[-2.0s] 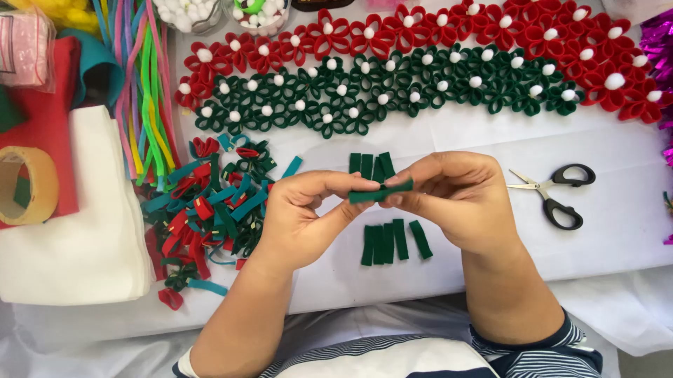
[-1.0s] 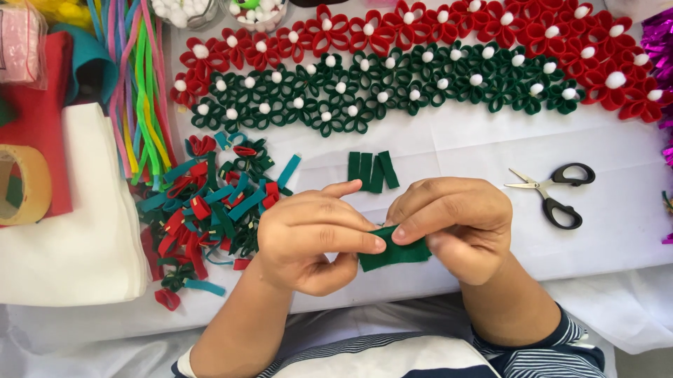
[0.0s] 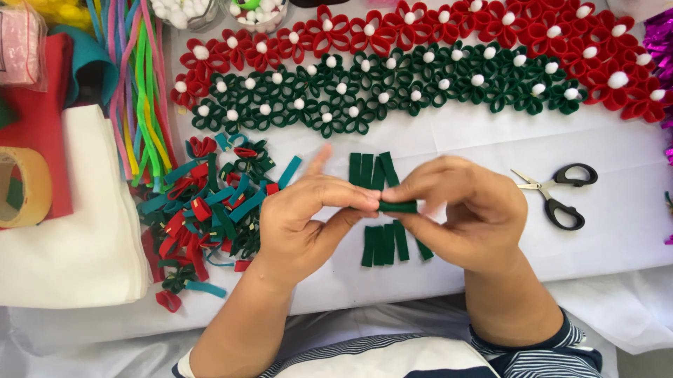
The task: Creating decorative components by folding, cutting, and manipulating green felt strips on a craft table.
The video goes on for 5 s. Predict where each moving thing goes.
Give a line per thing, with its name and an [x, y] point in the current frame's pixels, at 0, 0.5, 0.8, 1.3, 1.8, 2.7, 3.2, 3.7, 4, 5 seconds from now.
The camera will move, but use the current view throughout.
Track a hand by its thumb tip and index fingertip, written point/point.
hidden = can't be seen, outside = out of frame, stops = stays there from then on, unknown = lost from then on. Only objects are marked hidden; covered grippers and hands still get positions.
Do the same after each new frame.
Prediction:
green felt square: [387, 206] [379, 201] [391, 203] [386, 193] [381, 185] [384, 215] [380, 223] [383, 195] [379, 197] [380, 215]
left hand: [368, 206]/[369, 204] [361, 223]/[379, 226] [361, 224]/[386, 227] [366, 198]/[363, 204] [363, 191]/[372, 185] [358, 221]/[360, 232] [371, 280]/[372, 209] [369, 201]/[367, 185] [374, 203]/[372, 187] [375, 223]/[385, 196]
right hand: [393, 212]/[428, 215] [395, 215]/[401, 197] [403, 216]/[439, 178] [389, 205]/[425, 205] [387, 190]/[391, 178] [417, 215]/[409, 214] [410, 200]/[395, 224] [394, 230]/[415, 165] [388, 207]/[405, 181] [395, 232]/[404, 202]

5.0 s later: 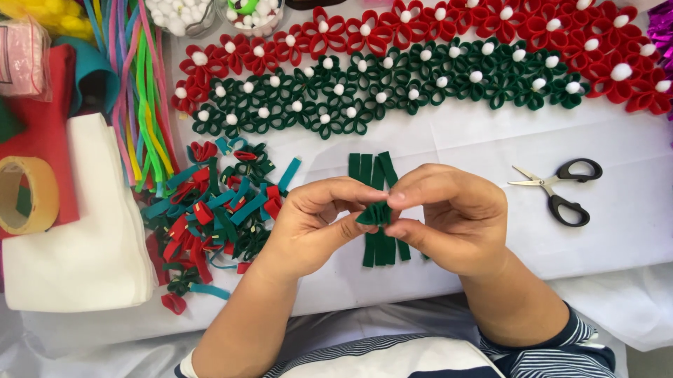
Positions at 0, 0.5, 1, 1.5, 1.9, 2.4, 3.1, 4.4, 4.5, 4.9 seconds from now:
green felt square: [375, 214] [381, 215] [365, 222] [380, 207] [385, 199] [379, 193] [375, 203] [371, 204] [373, 210] [378, 208]
narrow green felt strip: hidden hidden [414, 186] [422, 158] stops
left hand: [372, 223]/[381, 196] [376, 213]/[379, 202] [360, 224]/[353, 212] [376, 216]/[334, 181] [378, 212]/[372, 189] [368, 202]/[368, 184] [372, 221]/[369, 179] [374, 214]/[371, 182] [375, 222]/[372, 194] [372, 219]/[366, 186]
right hand: [390, 231]/[399, 202] [402, 208]/[400, 205] [434, 164]/[434, 165] [381, 266]/[391, 176] [397, 204]/[406, 191] [384, 206]/[401, 189] [391, 227]/[391, 221] [391, 210]/[395, 194] stops

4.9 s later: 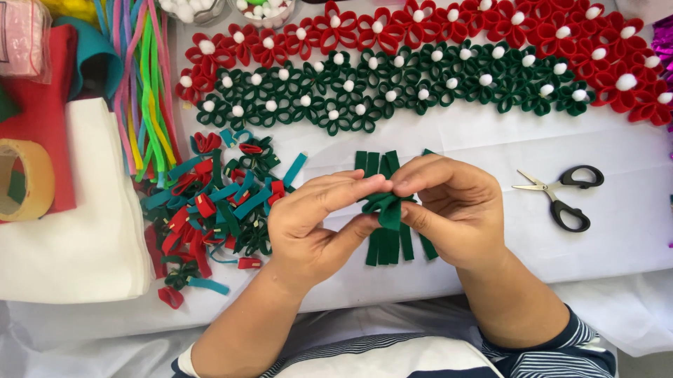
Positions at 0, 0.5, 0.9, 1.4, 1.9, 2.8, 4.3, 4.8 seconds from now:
green felt square: [387, 206] [393, 192] [393, 193] [372, 167] [379, 166] [384, 160] [382, 166] [390, 180]
left hand: [381, 216]/[377, 183] [382, 209]/[375, 188] [352, 198]/[343, 198] [374, 197]/[367, 199] [379, 198]/[375, 194] [369, 186]/[341, 179] [368, 184]/[373, 183] [367, 187]/[371, 184]
right hand: [398, 206]/[402, 191] [401, 202]/[411, 197] [401, 213]/[411, 209] [407, 215]/[441, 159] [395, 194]/[438, 162] [394, 189]/[398, 185] [409, 183]/[394, 176] [404, 194]/[403, 180]

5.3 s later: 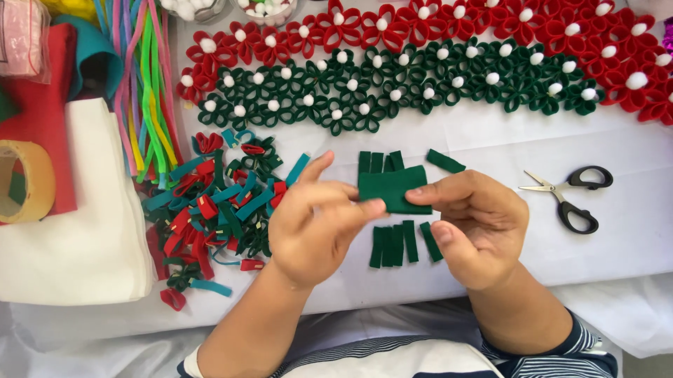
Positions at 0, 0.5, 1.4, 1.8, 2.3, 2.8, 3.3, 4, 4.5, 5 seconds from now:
green felt square: [394, 191] [404, 197] [401, 248] [403, 250] [390, 217] [393, 211] [383, 198] [376, 167] [386, 164] [391, 168]
left hand: [369, 209]/[376, 204] [396, 233]/[386, 192] [373, 231]/[382, 241] [357, 240]/[381, 246] [388, 225]/[353, 233] [389, 219]/[388, 203] [383, 202]/[382, 193] [371, 169]/[374, 159] [381, 183]/[383, 188] [382, 182]/[347, 114]
right hand: [436, 218]/[420, 193] [411, 212]/[473, 220] [432, 231]/[416, 240] [443, 247]/[416, 240] [399, 223]/[435, 217] [406, 217]/[422, 209] [392, 202]/[401, 195] [418, 159]/[445, 137] [398, 182]/[431, 130] [399, 177]/[450, 172]

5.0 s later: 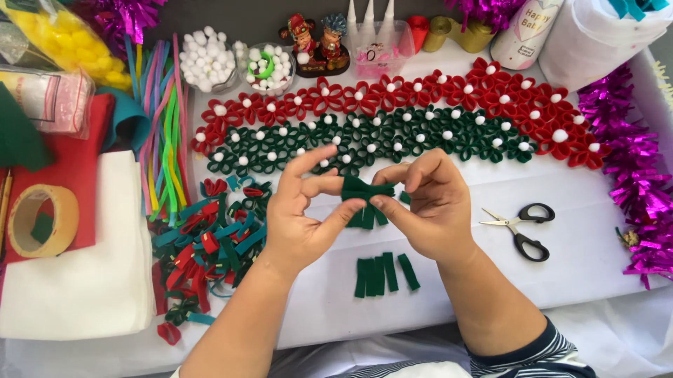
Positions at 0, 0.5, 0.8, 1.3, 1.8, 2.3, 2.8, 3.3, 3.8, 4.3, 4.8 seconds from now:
green felt square: [367, 191] [363, 177] [364, 179] [362, 184] [362, 192] [365, 201] [372, 199] [366, 200] [362, 212] [357, 221] [364, 237]
left hand: [361, 202]/[331, 150] [358, 194]/[363, 185] [353, 187]/[356, 175] [349, 184]/[356, 177] [349, 190]/[354, 196] [365, 225]/[358, 182] [363, 201]/[361, 195] [363, 204]/[360, 195] [374, 227]/[363, 205] [363, 224]/[367, 216] [369, 242]/[360, 229]
right hand: [375, 199]/[413, 192] [376, 191]/[378, 186] [372, 184]/[374, 171] [376, 181]/[371, 177] [377, 202]/[375, 194] [377, 205]/[383, 189] [372, 207]/[376, 193] [367, 207]/[372, 197] [374, 211]/[377, 201] [370, 220]/[369, 212] [377, 227]/[372, 219]

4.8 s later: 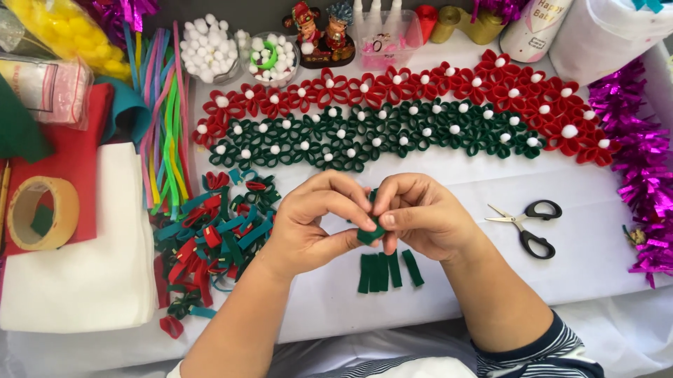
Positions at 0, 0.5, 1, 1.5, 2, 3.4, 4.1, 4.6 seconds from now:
green felt square: [371, 231] [363, 202] [367, 182] [362, 182] [362, 181] [367, 183] stops
left hand: [376, 236]/[368, 222] [365, 200]/[339, 192] [368, 194]/[378, 193] [365, 193]/[370, 184] [368, 193]/[371, 183] [373, 194]/[377, 186] stops
right hand: [383, 221]/[378, 213] [364, 210]/[366, 200] [376, 190]/[375, 195] [364, 198]/[377, 196] [365, 196]/[380, 197] [368, 197]/[384, 203] stops

